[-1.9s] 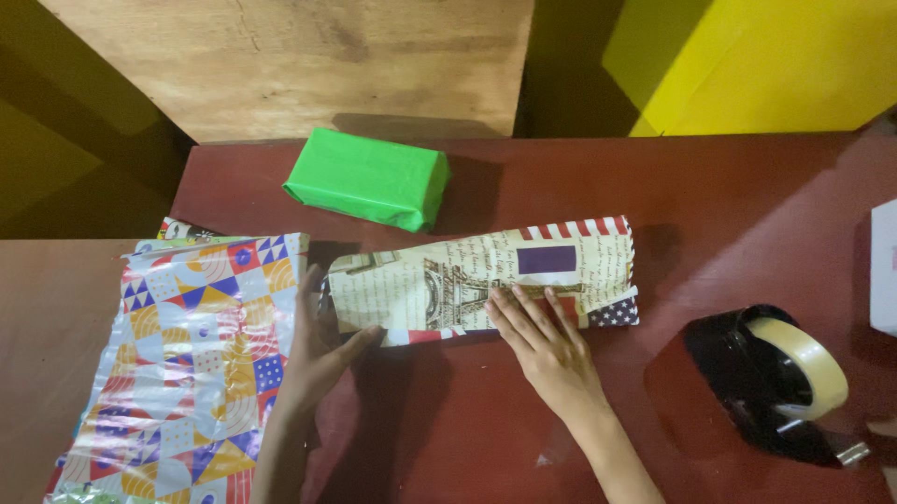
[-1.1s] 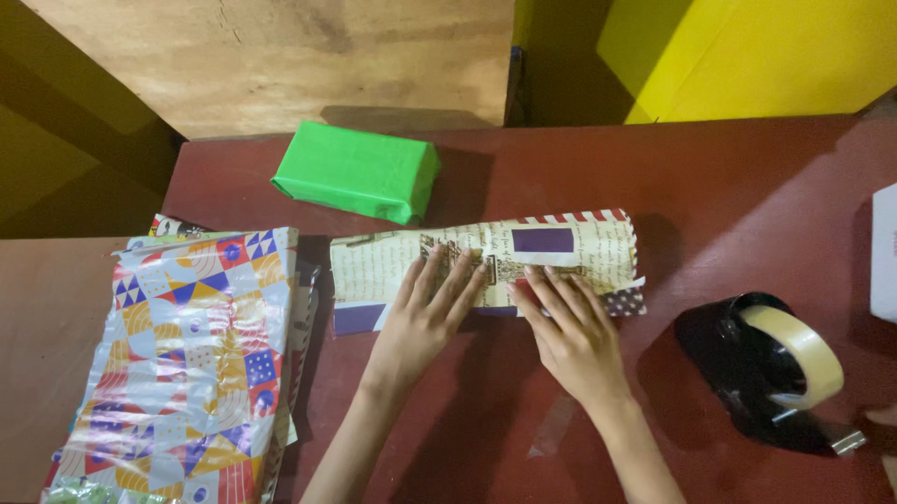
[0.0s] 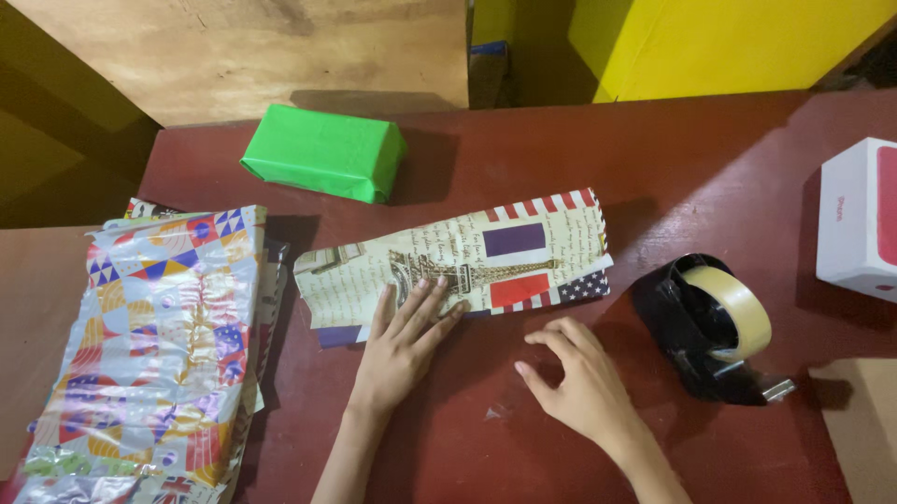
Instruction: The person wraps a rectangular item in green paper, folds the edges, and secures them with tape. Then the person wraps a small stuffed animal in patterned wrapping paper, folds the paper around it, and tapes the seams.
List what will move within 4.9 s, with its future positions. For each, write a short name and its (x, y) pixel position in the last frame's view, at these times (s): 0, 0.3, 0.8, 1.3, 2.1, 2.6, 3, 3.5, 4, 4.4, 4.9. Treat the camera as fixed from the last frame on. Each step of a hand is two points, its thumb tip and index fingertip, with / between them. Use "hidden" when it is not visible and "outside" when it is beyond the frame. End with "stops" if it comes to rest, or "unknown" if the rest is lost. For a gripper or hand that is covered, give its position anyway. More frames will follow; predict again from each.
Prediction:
strip of clear tape: (506, 398) (506, 398) (506, 398) (497, 408) (470, 368) (452, 327) (453, 321) (454, 317) stops
left hand: (431, 334)/(460, 303) (433, 334)/(461, 302) (433, 335)/(461, 302) (439, 336)/(462, 304) (442, 336)/(446, 299) (440, 337)/(441, 323) (447, 336)/(441, 327) (450, 332)/(443, 329) (450, 329)/(440, 330) (453, 333)/(441, 328) (454, 330)/(444, 320)
right hand: (526, 368)/(536, 345) (528, 369)/(534, 361) (536, 377)/(536, 346) (521, 396)/(525, 389) (521, 390)/(516, 342) (511, 337)/(508, 322) (510, 328)/(512, 318) (507, 317)/(511, 311) (502, 318)/(508, 314) stops

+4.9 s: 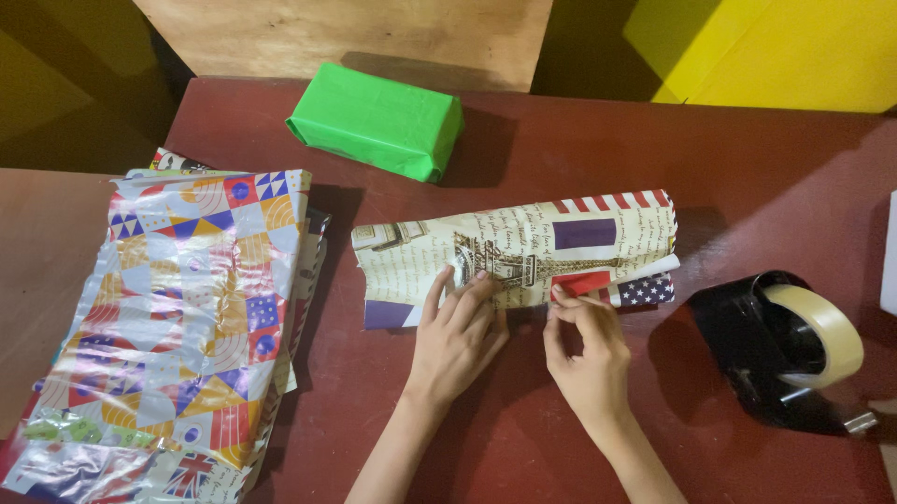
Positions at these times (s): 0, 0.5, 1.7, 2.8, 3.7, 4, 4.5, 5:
Eiffel Tower patterned paper parcel: (516, 260) (520, 258) (517, 255) (504, 247) stops
left hand: (501, 321)/(492, 309) (499, 315)/(493, 306) (490, 321)/(505, 304) (481, 314)/(509, 279) (480, 317)/(517, 290) (473, 319)/(514, 288) (533, 346)/(543, 299) (527, 341)/(540, 297)
right hand: (552, 317)/(559, 313) (551, 308)/(578, 296) (544, 313)/(547, 295) (591, 332)/(581, 319) (600, 325)/(598, 307) (612, 320)/(610, 300) (626, 308)/(652, 282) (618, 322)/(633, 308)

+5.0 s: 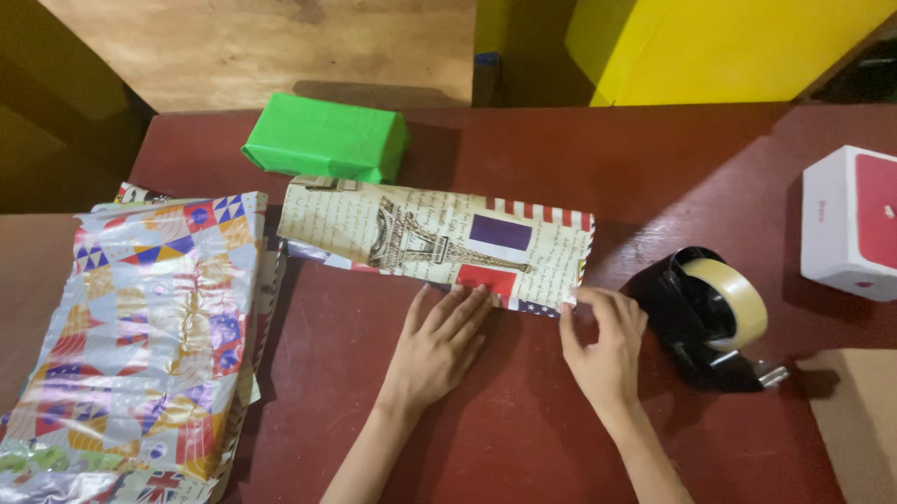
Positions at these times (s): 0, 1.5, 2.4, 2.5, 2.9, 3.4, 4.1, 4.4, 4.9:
strip of clear tape: hidden hidden (726, 377) (726, 376) (726, 380) (738, 370) (726, 370) (724, 371) (790, 405)
left hand: (482, 336)/(489, 293) (741, 387)/(772, 300) (732, 382)/(754, 342) (730, 381)/(759, 353) (736, 389)/(755, 357) (729, 383)/(763, 354) (730, 394)/(757, 303) (725, 390)/(752, 303) (707, 384)/(757, 325)
right hand: (564, 309)/(575, 295) (737, 348)/(732, 349) (733, 391)/(729, 395) (735, 390)/(725, 386) (737, 396)/(734, 376) (750, 376)/(737, 374) (735, 371)/(729, 368) (732, 374)/(725, 364) (787, 418)/(807, 411)

